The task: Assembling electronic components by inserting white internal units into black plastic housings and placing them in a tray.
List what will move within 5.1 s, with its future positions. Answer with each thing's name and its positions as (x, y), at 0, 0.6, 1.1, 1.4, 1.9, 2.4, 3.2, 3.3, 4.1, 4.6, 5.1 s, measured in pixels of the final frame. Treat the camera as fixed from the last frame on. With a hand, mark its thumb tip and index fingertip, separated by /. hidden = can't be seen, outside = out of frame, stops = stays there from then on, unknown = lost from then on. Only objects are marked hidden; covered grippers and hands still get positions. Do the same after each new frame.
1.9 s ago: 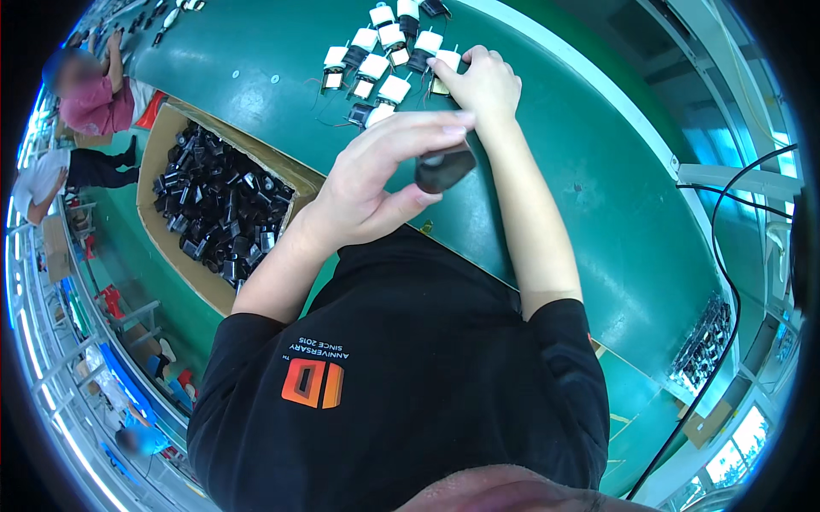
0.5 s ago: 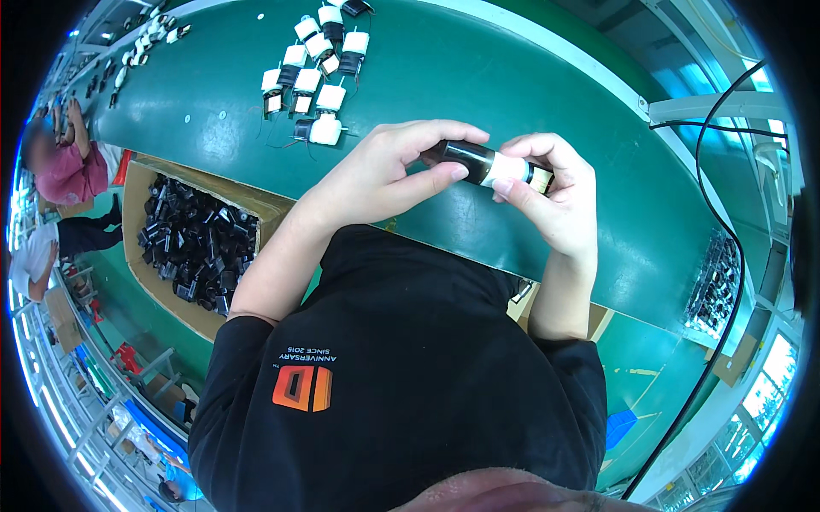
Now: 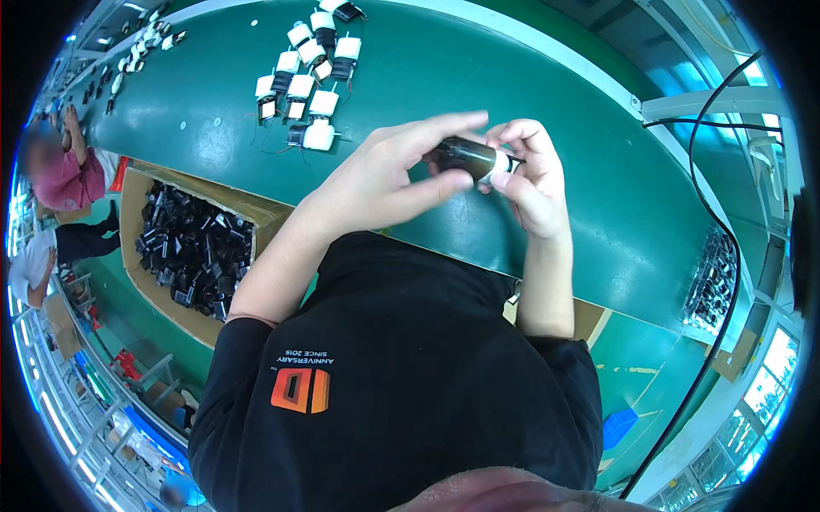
black plastic housing: (464, 157) (520, 196) (522, 200) (523, 204) (525, 204) (503, 185) (523, 197) (521, 196) hidden hidden hidden
pair of white internal units: hidden hidden hidden hidden hidden hidden hidden hidden outside outside (375, 58)
left hand: (465, 185)/(485, 135) (521, 224)/(551, 169) (521, 223)/(551, 175) (522, 224)/(552, 177) (523, 229)/(557, 181) (496, 205)/(534, 155) (510, 224)/(526, 112) (509, 232)/(529, 126) (241, 239)/(220, 219) (253, 248)/(245, 242) (256, 266)/(252, 254)
right hand: (491, 176)/(496, 142) (523, 171)/(505, 156) (538, 183)/(513, 158) (547, 190)/(519, 160) (546, 193)/(524, 159) (522, 200)/(536, 127) (518, 229)/(525, 149) (515, 235)/(530, 164) (523, 105)/(532, 95) outside outside

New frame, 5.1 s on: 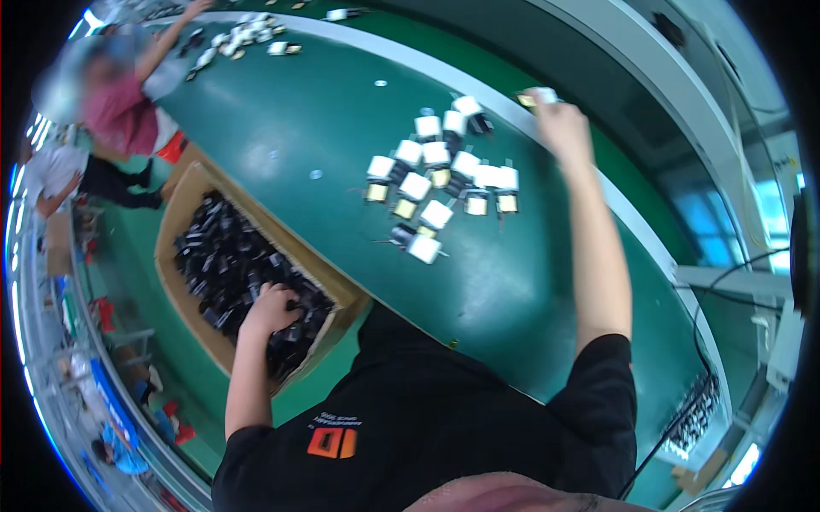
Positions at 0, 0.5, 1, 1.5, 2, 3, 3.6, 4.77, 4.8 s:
white internal unit: (538, 99) (549, 81) (571, 284) (590, 351) (620, 400) (595, 377) hidden (623, 397) (622, 394)
black plastic housing: hidden (271, 286) (365, 266) (509, 294) (519, 308) (540, 327) (572, 356) (555, 368) (558, 368)
left hand: (296, 316)/(295, 303) (280, 287)/(276, 283) (374, 284)/(346, 240) (498, 321)/(525, 285) (514, 331)/(543, 295) (535, 355)/(566, 312) (576, 384)/(608, 347) (548, 364)/(600, 352) (547, 365)/(601, 356)
right hand: (526, 99)/(537, 120) (536, 79)/(545, 84) (572, 267)/(583, 241) (571, 310)/(574, 294) (558, 348)/(581, 335) (555, 338)/(568, 322) (578, 316)/(565, 308) (542, 373)/(580, 325) (547, 374)/(581, 323)

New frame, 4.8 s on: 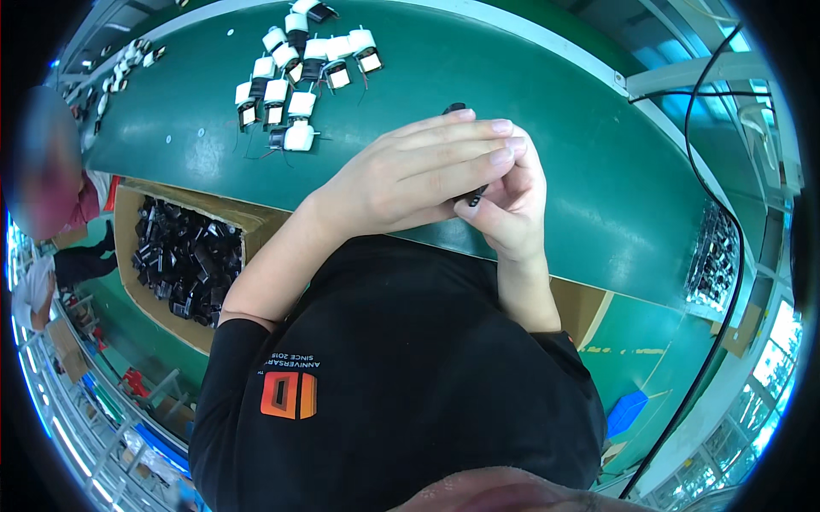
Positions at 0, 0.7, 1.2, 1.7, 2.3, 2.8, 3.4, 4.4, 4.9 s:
white internal unit: (456, 110) (492, 134) hidden hidden hidden hidden hidden hidden hidden
black plastic housing: (471, 195) (512, 175) (559, 309) hidden hidden hidden hidden hidden hidden
white internal unit: hidden hidden hidden outside outside (405, 50) (425, 165) hidden hidden
black plastic housing: hidden hidden hidden hidden (218, 241) (216, 185) (373, 168) (481, 177) (501, 193)
left hand: (466, 201)/(511, 148) (498, 213)/(486, 92) (285, 196)/(270, 127) (246, 242)/(234, 222) (227, 235)/(216, 226) (232, 196)/(198, 184) (364, 185)/(379, 146) (482, 211)/(500, 135) (500, 219)/(526, 158)
right hand: (460, 207)/(481, 130) (511, 213)/(507, 126) (557, 332)/(556, 286) (495, 196)/(485, 189) outside (463, 44)/(442, 46) (435, 190)/(428, 153) (496, 167)/(480, 132) (517, 161)/(493, 133)

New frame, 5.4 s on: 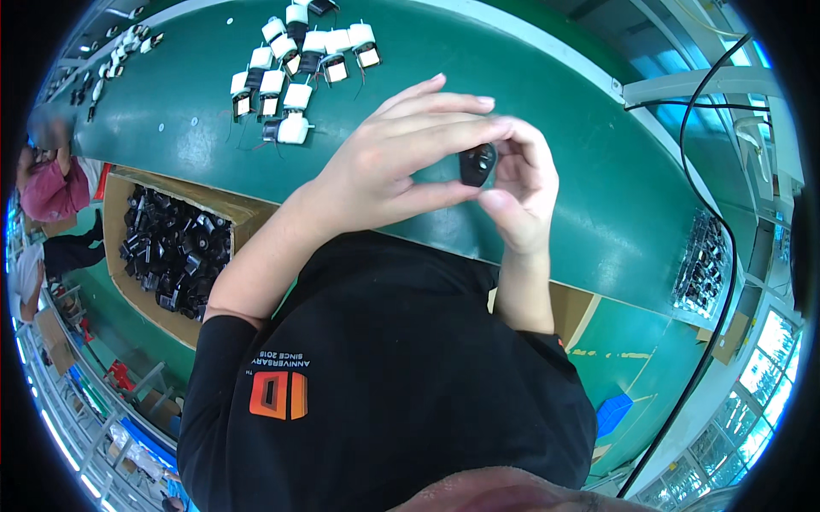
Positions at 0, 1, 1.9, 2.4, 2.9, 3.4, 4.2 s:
black plastic housing: (478, 164) (530, 312) hidden hidden hidden hidden hidden
white internal unit: hidden outside outside outside (459, 140) (478, 145) hidden
black plastic housing: hidden hidden (216, 217) (189, 172) (387, 132) (418, 147) (504, 191)
left hand: (467, 193)/(506, 126) (156, 183)/(156, 182) (222, 219)/(206, 215) (203, 194)/(167, 156) (381, 157)/(387, 94) (417, 169)/(430, 119) (495, 218)/(530, 158)
right hand: (499, 191)/(497, 113) (522, 323)/(527, 301) outside outside (451, 165)/(461, 130) (463, 168)/(468, 133) (509, 162)/(500, 134)

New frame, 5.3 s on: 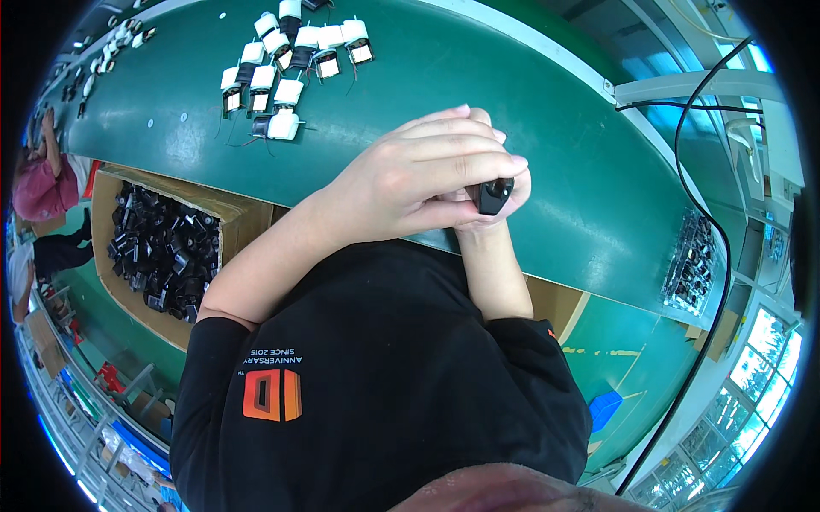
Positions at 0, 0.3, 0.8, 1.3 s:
white internal unit: hidden hidden (470, 127) (480, 143)
black plastic housing: (493, 193) (474, 176) (484, 174) (514, 182)
left hand: (478, 212)/(512, 163) (459, 196)/(497, 148) (492, 210)/(485, 90) (468, 174)/(497, 111)
right hand: (510, 171)/(481, 132) (486, 193)/(491, 113) (473, 213)/(488, 129) (527, 216)/(495, 125)

